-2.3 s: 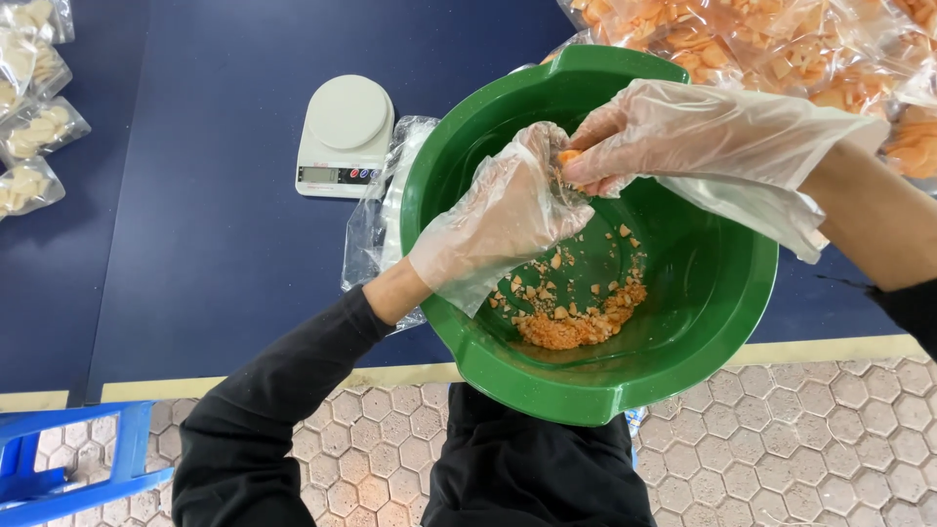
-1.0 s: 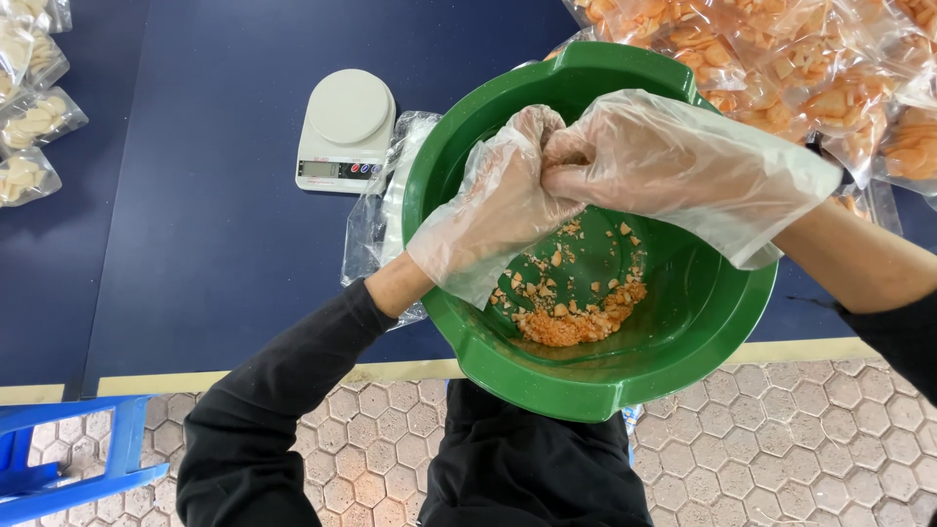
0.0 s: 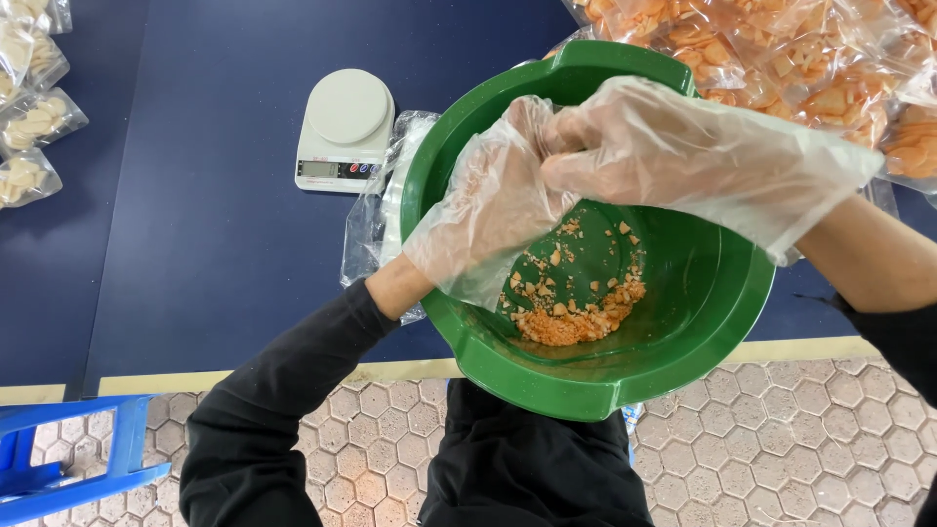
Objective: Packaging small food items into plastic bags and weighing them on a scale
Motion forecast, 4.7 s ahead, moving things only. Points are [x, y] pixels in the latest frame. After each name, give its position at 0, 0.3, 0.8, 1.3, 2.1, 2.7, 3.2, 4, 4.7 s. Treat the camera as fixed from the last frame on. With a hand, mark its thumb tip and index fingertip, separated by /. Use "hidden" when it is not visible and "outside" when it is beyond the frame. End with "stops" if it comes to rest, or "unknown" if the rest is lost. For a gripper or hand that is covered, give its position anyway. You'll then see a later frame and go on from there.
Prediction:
clear plastic zip pouch of orange chips: [548, 158] [554, 151] [564, 148] [564, 148] [565, 144] [552, 129] [556, 132] [563, 172] [558, 171]
handful of orange chip pieces: hidden hidden hidden hidden hidden hidden hidden [605, 139] [562, 145]
left hand: [576, 161]/[552, 155] [580, 163]/[551, 131] [591, 173]/[536, 86] [589, 173]/[538, 92] [589, 170]/[548, 96] [582, 145]/[528, 68] [584, 150]/[531, 75] [578, 197]/[546, 126] [580, 190]/[543, 152]
right hand: [560, 168]/[609, 171] [561, 110]/[548, 112] [584, 297]/[618, 298] [543, 326]/[555, 325] [549, 312]/[533, 317] [545, 304]/[535, 297] [509, 303]/[493, 289] [596, 151]/[587, 153] [584, 131]/[550, 135]

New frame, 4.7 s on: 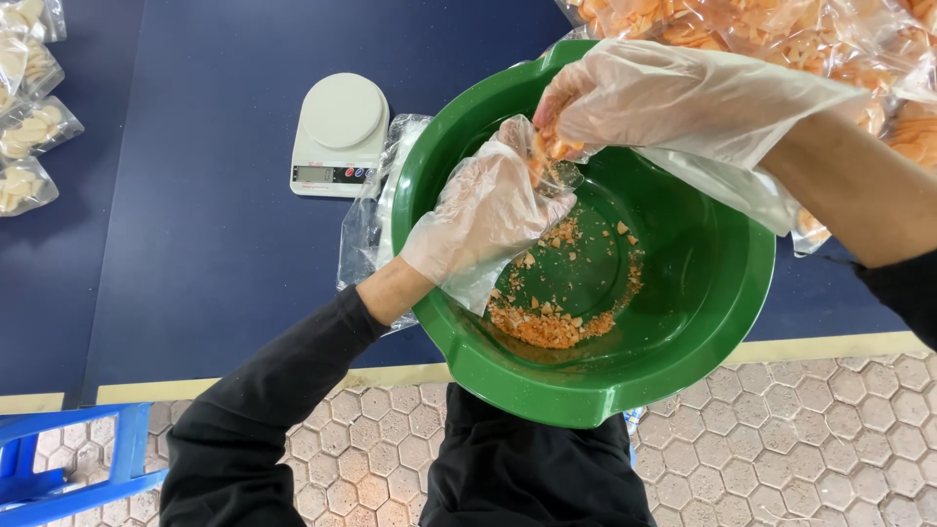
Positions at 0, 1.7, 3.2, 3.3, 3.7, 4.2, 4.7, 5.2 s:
clear plastic zip pouch of orange chips: [550, 173] [544, 170] [531, 125] [530, 123] [531, 127] [560, 152] [555, 150] [549, 160]
left hand: [574, 193]/[536, 154] [566, 168]/[563, 149] [572, 150]/[530, 135] [571, 149]/[527, 133] [567, 152]/[526, 114] [586, 176]/[549, 108] [588, 168]/[543, 115] [571, 166]/[566, 144]
right hand: [575, 134]/[542, 137] [541, 166]/[552, 176] [480, 277]/[448, 244] [502, 248]/[466, 237] [523, 294]/[524, 301] [599, 126]/[590, 136] [567, 116]/[549, 121] [550, 141]/[577, 164]

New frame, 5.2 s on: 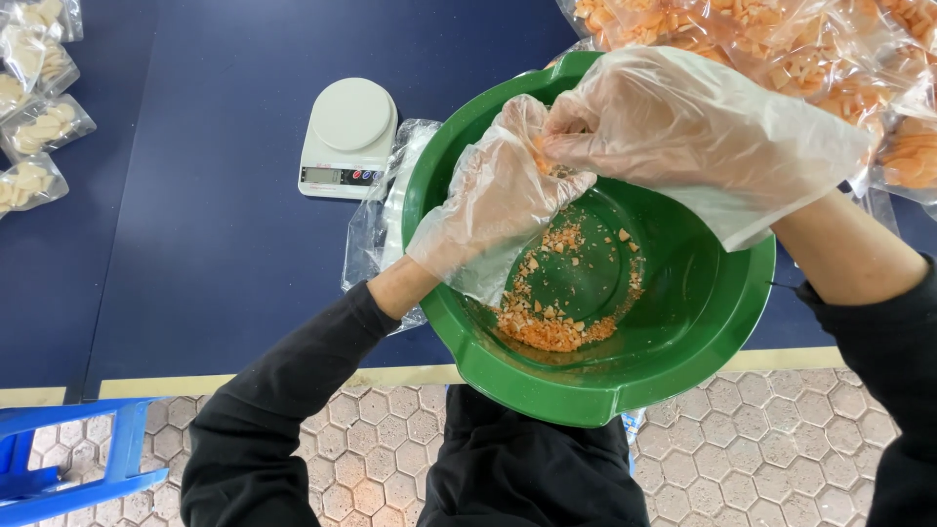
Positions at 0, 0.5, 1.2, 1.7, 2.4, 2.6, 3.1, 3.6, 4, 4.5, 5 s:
clear plastic zip pouch of orange chips: [550, 158] [549, 159] [548, 150] [549, 153] [450, 57] [432, 65] [545, 146] [563, 146] [556, 133] [553, 116] [565, 144]
left hand: [572, 166]/[567, 145] [538, 109]/[542, 118] [536, 109]/[541, 116] [537, 107]/[542, 112] [389, 24]/[392, 26] [362, 34]/[362, 39] [533, 102]/[538, 92] [594, 182]/[568, 110] [601, 158]/[562, 107] [596, 130]/[552, 103] [603, 177]/[565, 107]
right hand: [551, 136]/[577, 160] [574, 134]/[569, 144] [561, 117]/[601, 132] [560, 105]/[628, 104] [635, 40]/[607, 59] [575, 131]/[573, 140] [577, 137]/[597, 154] [614, 179]/[597, 184] [569, 264]/[558, 246] [563, 325]/[528, 323] [572, 254]/[559, 237]

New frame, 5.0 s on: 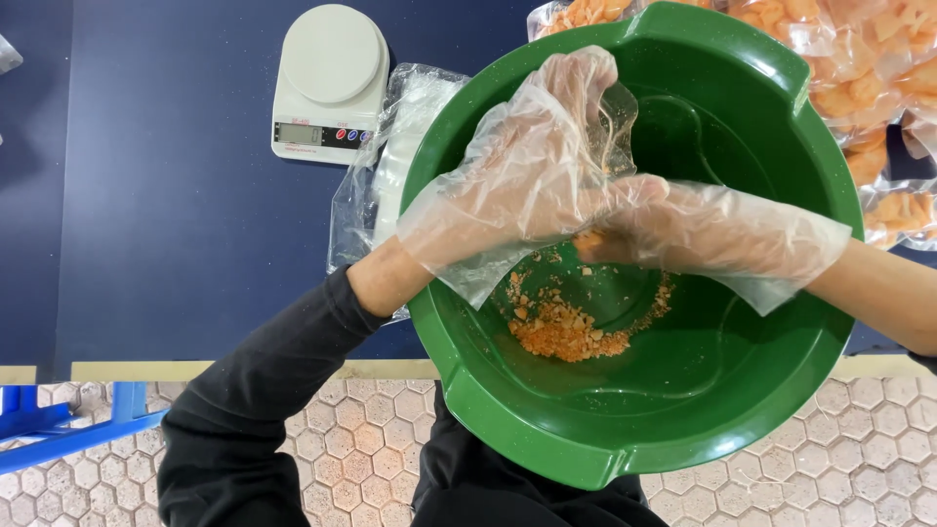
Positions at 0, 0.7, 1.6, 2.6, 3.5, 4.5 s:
clear plastic zip pouch of orange chips: [606, 135] [617, 161] [627, 139] [619, 145] [643, 153] [609, 101]
handful of orange chip pieces: [590, 243] [695, 123] [647, 130] hidden hidden hidden
left hand: [655, 188]/[609, 80] [652, 214]/[611, 116] [669, 168]/[613, 109] [625, 154]/[601, 130] [669, 170]/[654, 102] [656, 135]/[602, 55]
right hand: [595, 253]/[580, 228] [669, 132]/[654, 136] [669, 111]/[631, 134] [608, 174]/[673, 202] [632, 88]/[692, 195] [773, 116]/[740, 133]

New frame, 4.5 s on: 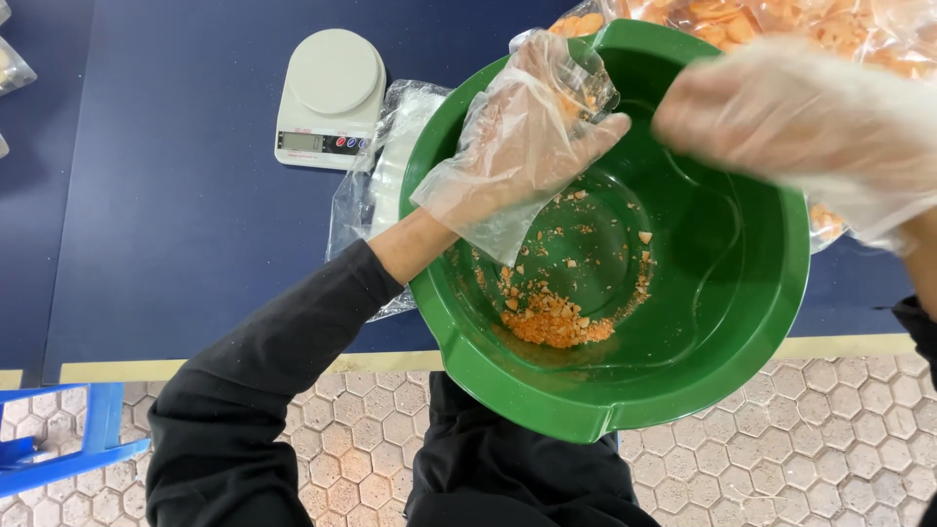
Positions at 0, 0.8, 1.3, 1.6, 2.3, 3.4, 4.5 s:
clear plastic zip pouch of orange chips: [583, 91] [585, 105] [604, 119] [593, 125] [590, 115] [602, 128] [591, 142]
handful of orange chip pieces: hidden hidden [683, 55] [599, 112] hidden hidden hidden
left hand: [623, 117]/[576, 54] [624, 134]/[572, 76] [633, 154]/[573, 55] [635, 151]/[588, 101] [636, 143]/[580, 84] [601, 73]/[596, 91] [592, 64]/[593, 75]
right hand: [718, 98]/[694, 117] [592, 284]/[555, 281] [658, 78]/[654, 83] [618, 102]/[627, 140] [639, 36]/[631, 74] [647, 102]/[631, 106] [602, 87]/[576, 73]

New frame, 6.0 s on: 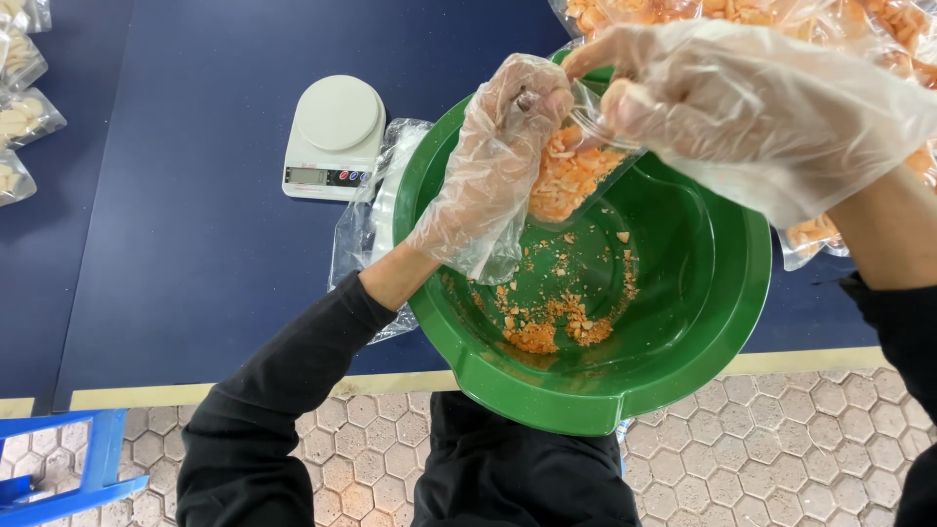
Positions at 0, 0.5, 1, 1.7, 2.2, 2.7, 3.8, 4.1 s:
clear plastic zip pouch of orange chips: [575, 161] [579, 119] [374, 22] [333, 95] [336, 100] [343, 99] [368, 32] [516, 65]
left hand: [564, 92]/[562, 109] [535, 60]/[531, 80] outside [281, 98]/[272, 104] [270, 112]/[268, 121] [237, 125]/[250, 129] [293, 42]/[293, 13] [501, 43]/[506, 56]
right hand: [614, 96]/[568, 105] outside/[649, 29] [586, 230]/[600, 235] [583, 235]/[583, 231] [582, 233]/[583, 227] [584, 233]/[587, 227] [579, 205]/[582, 202] [617, 119]/[609, 101]

